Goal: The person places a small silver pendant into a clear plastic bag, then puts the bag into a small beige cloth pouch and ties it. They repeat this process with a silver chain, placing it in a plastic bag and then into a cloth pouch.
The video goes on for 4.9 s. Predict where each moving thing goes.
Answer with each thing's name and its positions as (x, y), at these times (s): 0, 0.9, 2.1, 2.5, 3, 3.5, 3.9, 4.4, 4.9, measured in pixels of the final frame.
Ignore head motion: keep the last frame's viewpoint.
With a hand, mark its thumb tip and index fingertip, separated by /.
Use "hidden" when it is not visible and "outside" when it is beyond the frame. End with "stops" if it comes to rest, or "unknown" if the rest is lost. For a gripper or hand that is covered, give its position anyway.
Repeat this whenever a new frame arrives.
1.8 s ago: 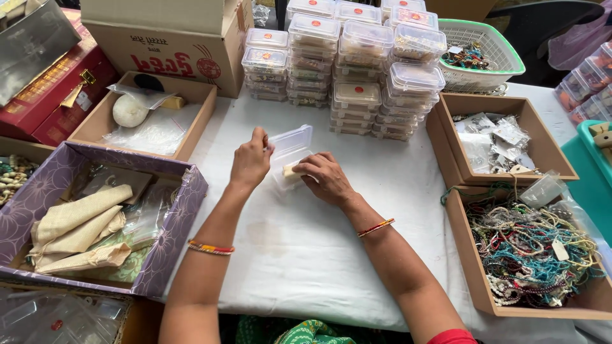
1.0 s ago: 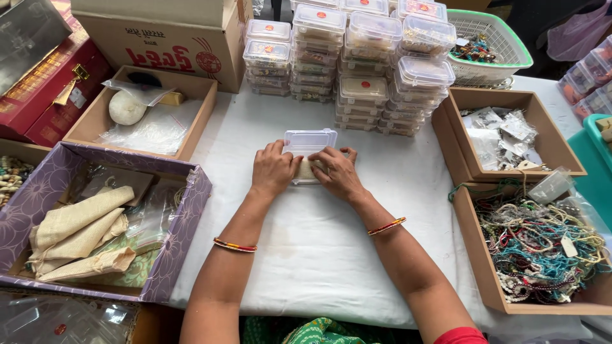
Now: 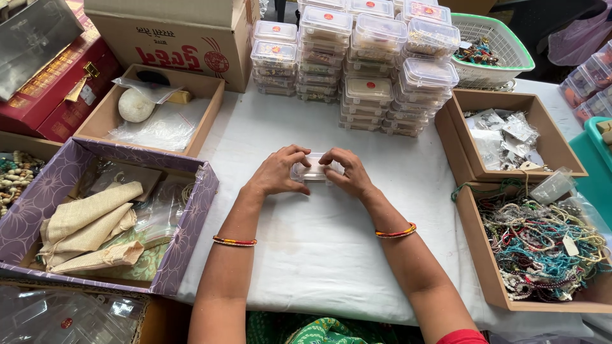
clear plastic hinged container: (313, 168) (312, 168) (366, 82) (371, 76) stops
silver chain: hidden hidden hidden hidden hidden hidden hidden (545, 178) (553, 164)
left hand: (309, 195)/(307, 169) (309, 191)/(309, 159) (300, 147)/(299, 148) (303, 153)/(301, 153) (304, 154)/(300, 154) (304, 157)/(299, 154) (304, 160)/(299, 155) stops
right hand: (327, 173)/(323, 165) (316, 188)/(316, 165) (381, 91)/(374, 81) (450, 165)/(457, 143) (520, 240)/(530, 203) (536, 235)/(539, 208) (537, 196)/(524, 185) (550, 179)/(554, 177) (600, 140)/(606, 138)

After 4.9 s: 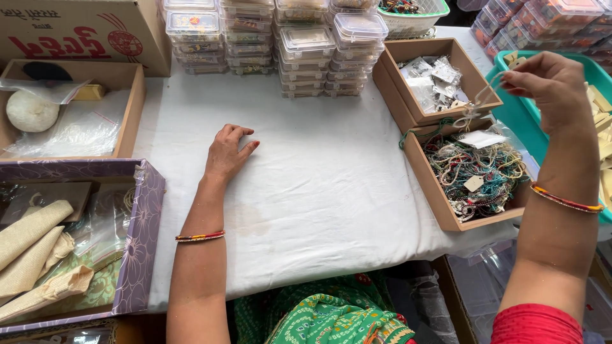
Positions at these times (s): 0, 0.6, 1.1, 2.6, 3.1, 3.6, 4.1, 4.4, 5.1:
silver chain: (477, 103) (293, 156) (282, 178) (287, 130) (271, 137) (268, 141) (279, 137) (274, 146) (286, 147)
left hand: (258, 144)/(251, 135) (256, 139)/(252, 131) (275, 168)/(261, 157) (252, 146)/(243, 146) (240, 141)/(231, 132) (240, 144)/(244, 139) (273, 128)/(271, 128) (257, 113)/(265, 120) (280, 127)/(283, 132)
right hand: (509, 76)/(513, 74) (336, 81)/(336, 73) (283, 153)/(279, 147) (329, 117)/(326, 118) (304, 128)/(306, 126) (287, 129)/(287, 123) (280, 125)/(283, 125) (282, 130)/(288, 129) (289, 124)/(294, 123)

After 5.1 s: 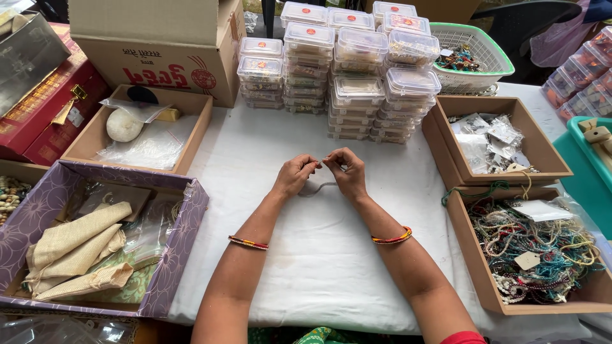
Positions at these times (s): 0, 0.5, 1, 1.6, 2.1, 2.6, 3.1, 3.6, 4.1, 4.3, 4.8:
silver chain: (318, 182) (307, 191) (317, 178) (305, 164) (319, 164) (310, 154) (316, 164) (314, 163) (316, 167) stops
left hand: (315, 162)/(319, 167) (306, 149)/(312, 147) (313, 159)/(317, 164) (302, 151)/(307, 140) (317, 166)/(320, 165) (309, 156)/(312, 145) (316, 170)/(317, 168) (314, 165)/(317, 167) (314, 165)/(314, 161) stops
right hand: (324, 160)/(329, 160) (313, 176)/(314, 168) (321, 163)/(325, 157) (314, 178)/(312, 171) (327, 159)/(328, 158) (312, 174)/(316, 166) (322, 164)/(323, 162) (319, 164)/(320, 160) (321, 162)/(325, 160) (322, 159)/(324, 156) (321, 160)/(319, 158)

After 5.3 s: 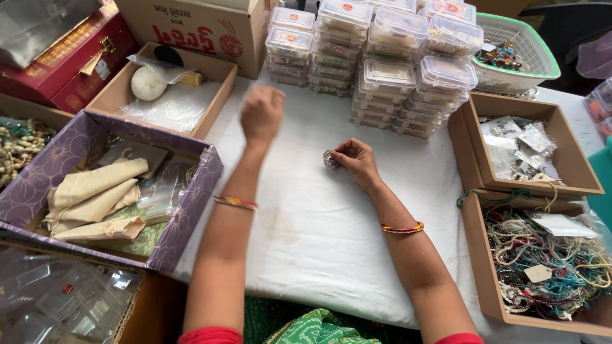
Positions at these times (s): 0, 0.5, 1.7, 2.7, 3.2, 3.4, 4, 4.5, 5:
silver chain: (331, 159) (329, 162) (351, 149) (334, 163) (336, 158) (335, 160) (333, 151) hidden hidden
small clear plastic bag: hidden (182, 99) (284, 152) (302, 135) (318, 137) (315, 138) (313, 138) (341, 140) (343, 124)
left hand: (279, 96)/(276, 99) (209, 114)/(204, 106) (335, 157)/(325, 145) (321, 138)/(322, 137) (328, 161)/(347, 144) (328, 162)/(345, 141) (327, 156)/(343, 136) (349, 166)/(340, 124) (337, 143)/(317, 111)
right hand: (333, 151)/(336, 150) (329, 154)/(332, 153) (355, 142)/(359, 143) (334, 161)/(331, 149) (339, 157)/(343, 152) (338, 159)/(342, 156) (334, 165)/(333, 157) (353, 145)/(356, 146) (360, 132)/(364, 134)

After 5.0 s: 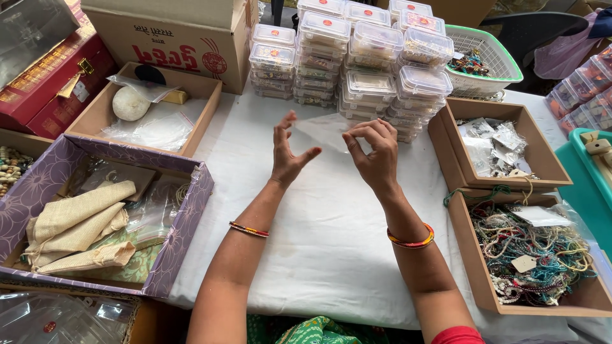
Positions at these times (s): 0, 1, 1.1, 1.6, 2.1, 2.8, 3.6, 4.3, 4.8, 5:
silver chain: hidden (305, 157) (305, 157) (308, 160) (303, 158) (305, 142) (300, 158) (312, 159) (321, 171) (321, 170)
small clear plastic bag: (325, 131) (325, 136) (325, 137) (329, 146) (330, 154) (330, 140) (327, 155) (339, 140) (328, 151) (327, 151)
left hand: (321, 150)/(298, 120) (314, 150)/(315, 144) (314, 151)/(316, 144) (310, 152)/(318, 146) (300, 149)/(313, 145) (301, 144)/(303, 137) (304, 149)/(306, 146) (322, 158)/(315, 140) (319, 158)/(319, 157) (319, 158)/(318, 156)
right hand: (342, 138)/(346, 139) (354, 143)/(352, 142) (355, 142)/(353, 142) (352, 147)/(353, 142) (351, 149)/(349, 146) (355, 145)/(356, 145) (352, 149)/(352, 143) (339, 149)/(337, 147) (329, 158)/(327, 155) (327, 159)/(324, 154)

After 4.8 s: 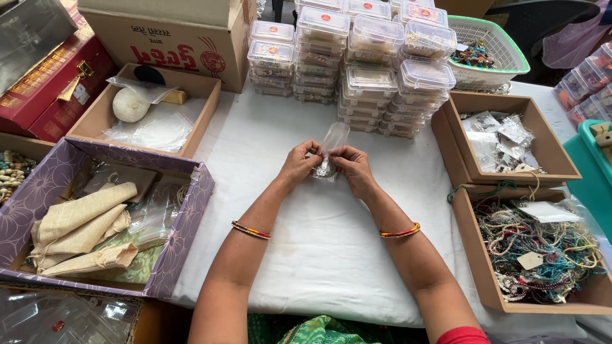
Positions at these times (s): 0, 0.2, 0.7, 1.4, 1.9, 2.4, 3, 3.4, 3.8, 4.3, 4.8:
left hand: (322, 156)/(322, 155) (322, 156)/(321, 154) (324, 161)/(324, 147) (313, 148)/(314, 148) (324, 150)/(324, 143) (317, 144)/(322, 135) (316, 139)/(321, 139) (331, 156)/(327, 153) (328, 155)/(324, 153) (323, 160)/(328, 151) (318, 156)/(321, 154)
right hand: (332, 156)/(330, 153) (330, 157)/(327, 152) (330, 157)/(330, 147) (322, 170)/(323, 147) (331, 152)/(329, 160) (338, 149)/(334, 154) (338, 148)/(335, 152) (339, 147)/(337, 153) (333, 152)/(332, 152) (333, 156)/(332, 147) (332, 159)/(327, 154)

